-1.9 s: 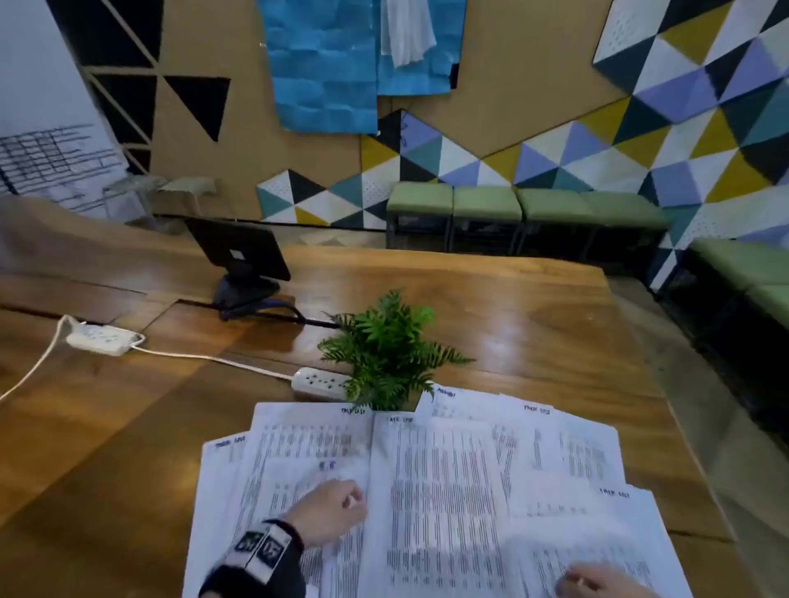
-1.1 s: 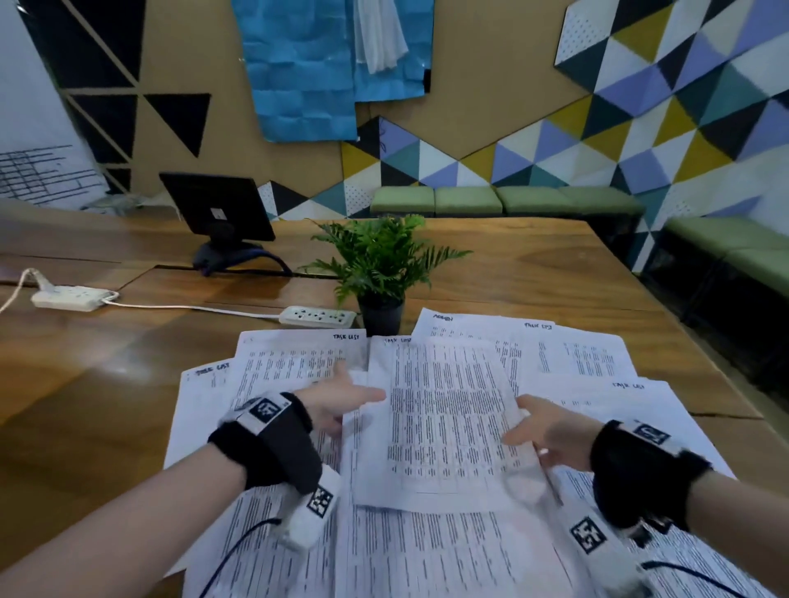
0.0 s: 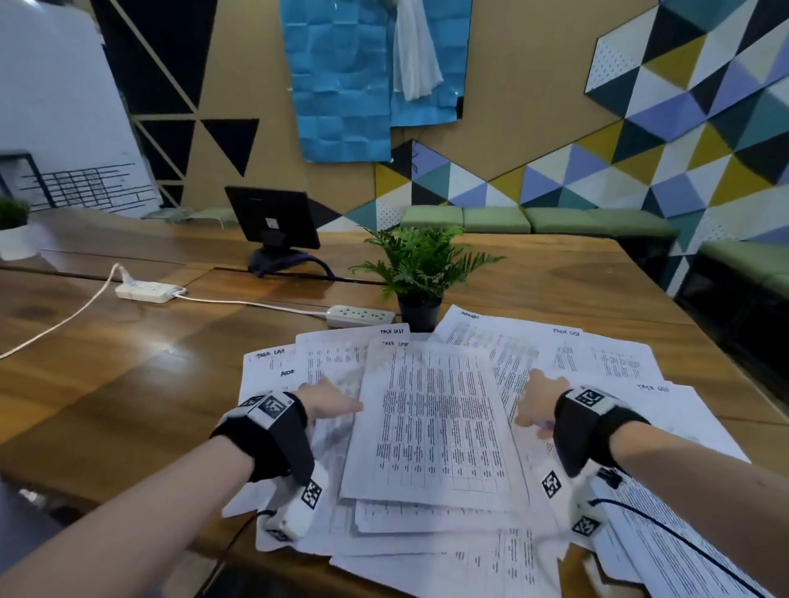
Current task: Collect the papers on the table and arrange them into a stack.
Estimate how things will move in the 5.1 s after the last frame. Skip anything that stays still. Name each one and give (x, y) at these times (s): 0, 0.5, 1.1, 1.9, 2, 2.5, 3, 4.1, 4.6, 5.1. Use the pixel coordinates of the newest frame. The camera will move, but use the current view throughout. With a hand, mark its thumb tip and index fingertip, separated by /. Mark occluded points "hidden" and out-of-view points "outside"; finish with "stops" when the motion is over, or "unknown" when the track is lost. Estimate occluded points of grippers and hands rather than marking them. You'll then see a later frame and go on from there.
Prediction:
stack of printed white papers: (432, 425) (394, 402) (393, 407) (416, 436) (410, 413) (487, 284) (687, 526) (547, 411) (594, 414) (607, 383)
left hand: (362, 405)/(319, 382) (349, 398)/(321, 359) (347, 417)/(313, 370) (379, 403)/(371, 354) (380, 379)/(385, 336) (443, 275)/(443, 231) (594, 451)/(584, 445) unknown
right hand: (519, 418)/(532, 395) (504, 416)/(519, 400) (476, 446)/(479, 404) (490, 418)/(489, 391) (522, 400)/(513, 380) (710, 425)/(694, 439) (737, 470)/(760, 488) (655, 401)/(653, 410) (639, 409)/(648, 413) (661, 395)/(657, 380)

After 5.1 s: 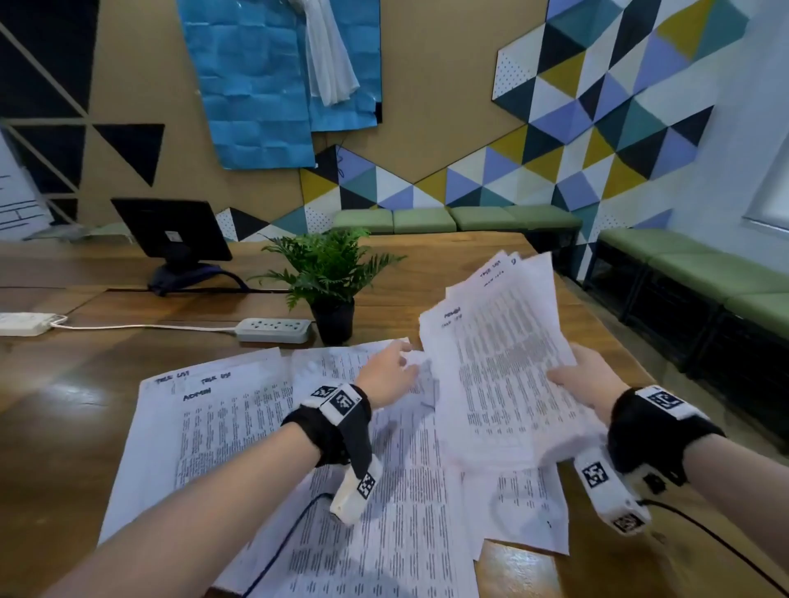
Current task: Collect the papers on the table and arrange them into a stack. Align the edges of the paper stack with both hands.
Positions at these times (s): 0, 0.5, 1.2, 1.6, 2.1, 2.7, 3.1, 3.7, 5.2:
stack of printed white papers: (508, 367) (509, 394) (410, 430) (386, 427) (280, 426) (254, 438) (248, 418) (337, 460) (426, 449)
left hand: (419, 364)/(410, 351) (292, 432)/(284, 431) (331, 426)/(329, 391) (326, 416)/(313, 405) (212, 415)/(211, 370) (192, 435)/(155, 421) (165, 410)/(169, 367) (258, 499)/(286, 436) (314, 376)/(312, 399)
right hand: (549, 372)/(547, 359) (536, 418)/(520, 425) (465, 441)/(473, 414) (424, 410)/(436, 409) (392, 396)/(399, 397) (315, 420)/(327, 405) (373, 432)/(360, 428) (407, 405)/(391, 419) (481, 426)/(491, 404)

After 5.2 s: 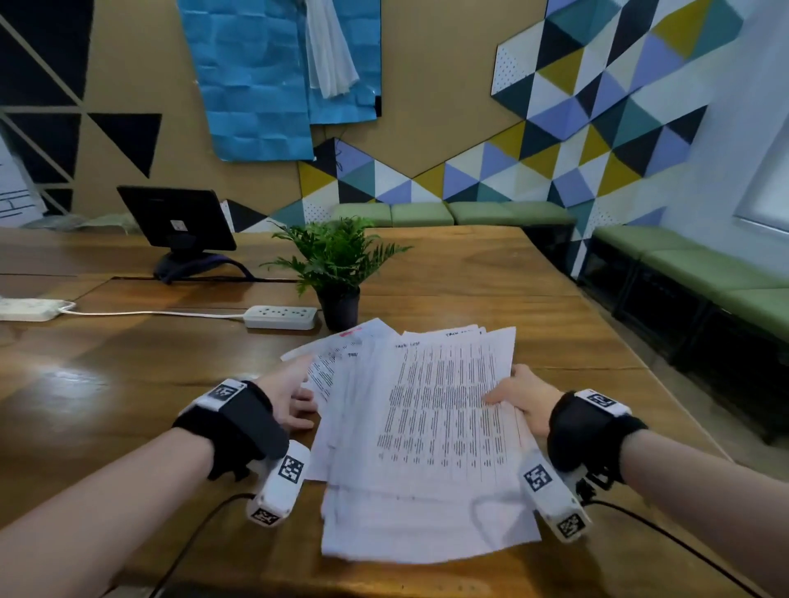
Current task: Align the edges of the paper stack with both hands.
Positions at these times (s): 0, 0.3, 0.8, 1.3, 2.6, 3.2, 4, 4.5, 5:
stack of printed white papers: (432, 425) (420, 420) (428, 410) (450, 261) (431, 295) (429, 309) (459, 304) (448, 339) (447, 343)
left hand: (325, 357)/(323, 379) (337, 377)/(338, 383) (375, 378)/(374, 332) (376, 265)/(372, 251) (368, 302)/(347, 283) (371, 316)/(356, 293) (368, 242)/(346, 235) (374, 324)/(359, 291) (393, 264)/(394, 229)
right hand: (484, 404)/(492, 385) (459, 389)/(480, 382) (479, 408)/(466, 393) (525, 273)/(523, 245) (481, 293)/(500, 275) (487, 280)/(505, 257) (536, 287)/(524, 273) (517, 343)/(516, 322) (521, 283)/(513, 256)

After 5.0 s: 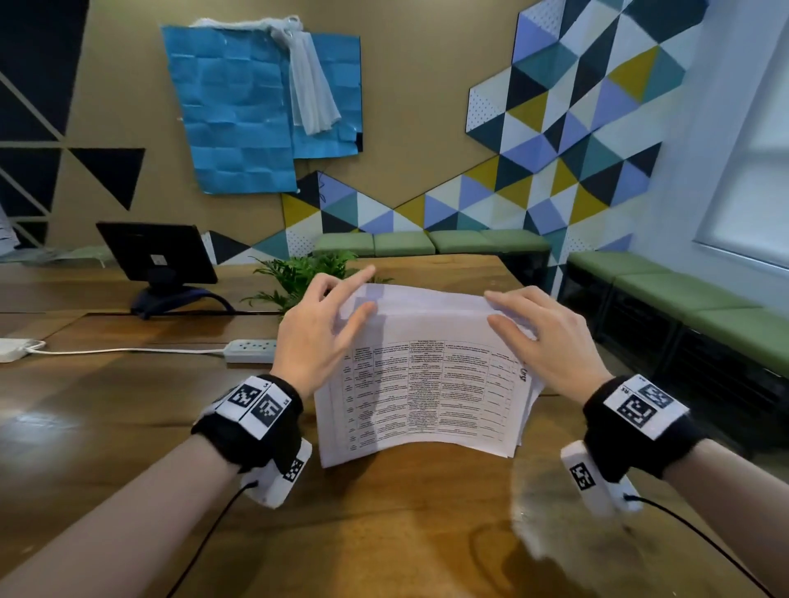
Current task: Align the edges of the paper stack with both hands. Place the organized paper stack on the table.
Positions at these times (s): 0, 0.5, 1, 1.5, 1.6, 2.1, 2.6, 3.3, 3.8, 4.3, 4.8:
stack of printed white papers: (425, 376) (423, 383) (419, 382) (423, 388) (422, 387) (437, 322) (420, 315) (422, 362) (423, 359) (421, 359) (423, 351)
left hand: (370, 300)/(371, 267) (373, 324)/(376, 306) (353, 327)/(353, 308) (427, 341)/(427, 293) (439, 335)/(440, 302) (387, 290)/(396, 267) (371, 327)/(365, 305) (376, 314)/(358, 251) (364, 295)/(362, 255) (359, 291)/(349, 253) (363, 316)/(360, 304)
right hand: (493, 316)/(485, 290) (496, 320)/(481, 301) (486, 327)/(476, 299) (494, 326)/(478, 320) (495, 326)/(477, 313) (502, 370)/(557, 334) (463, 323)/(471, 309) (480, 295)/(482, 251) (479, 299)/(509, 248) (476, 318)/(463, 308) (472, 354)/(475, 335)

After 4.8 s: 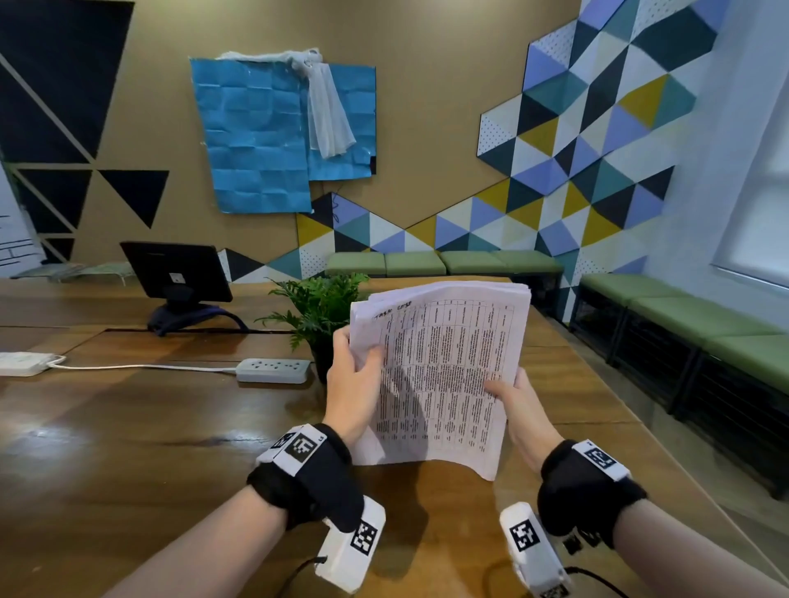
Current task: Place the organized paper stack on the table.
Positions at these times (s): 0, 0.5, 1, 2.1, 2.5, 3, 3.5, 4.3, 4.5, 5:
stack of printed white papers: (436, 376) (437, 374) (437, 381) (440, 373) (439, 375) (446, 384) stops
left hand: (377, 339)/(374, 327) (377, 378)/(382, 358) (380, 372)/(379, 358) (389, 284)/(392, 290) (380, 285)/(383, 290) (404, 302)/(395, 271) (396, 321)/(399, 282) (389, 297)/(395, 294) (405, 306)/(379, 276) (381, 372)/(385, 353)
right hand: (485, 380)/(488, 360) (479, 434)/(476, 394) (509, 310)/(502, 278) (494, 330)/(502, 309) (493, 328)/(491, 312) (502, 322)/(496, 305) (492, 363)/(510, 342) (499, 362)/(498, 340) (503, 368)/(500, 346) (492, 407)/(484, 383)

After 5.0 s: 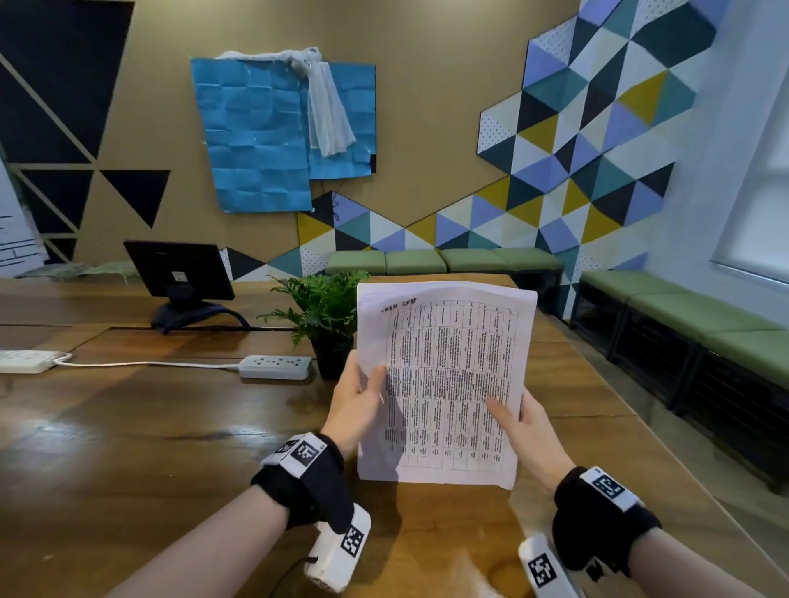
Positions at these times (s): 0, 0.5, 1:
stack of printed white papers: (444, 382) (453, 468) (451, 475)
left hand: (381, 366)/(385, 348) (384, 434)/(400, 438) (390, 435)/(378, 433)
right hand: (490, 400)/(482, 376) (515, 455)/(502, 446) (497, 460)/(512, 459)

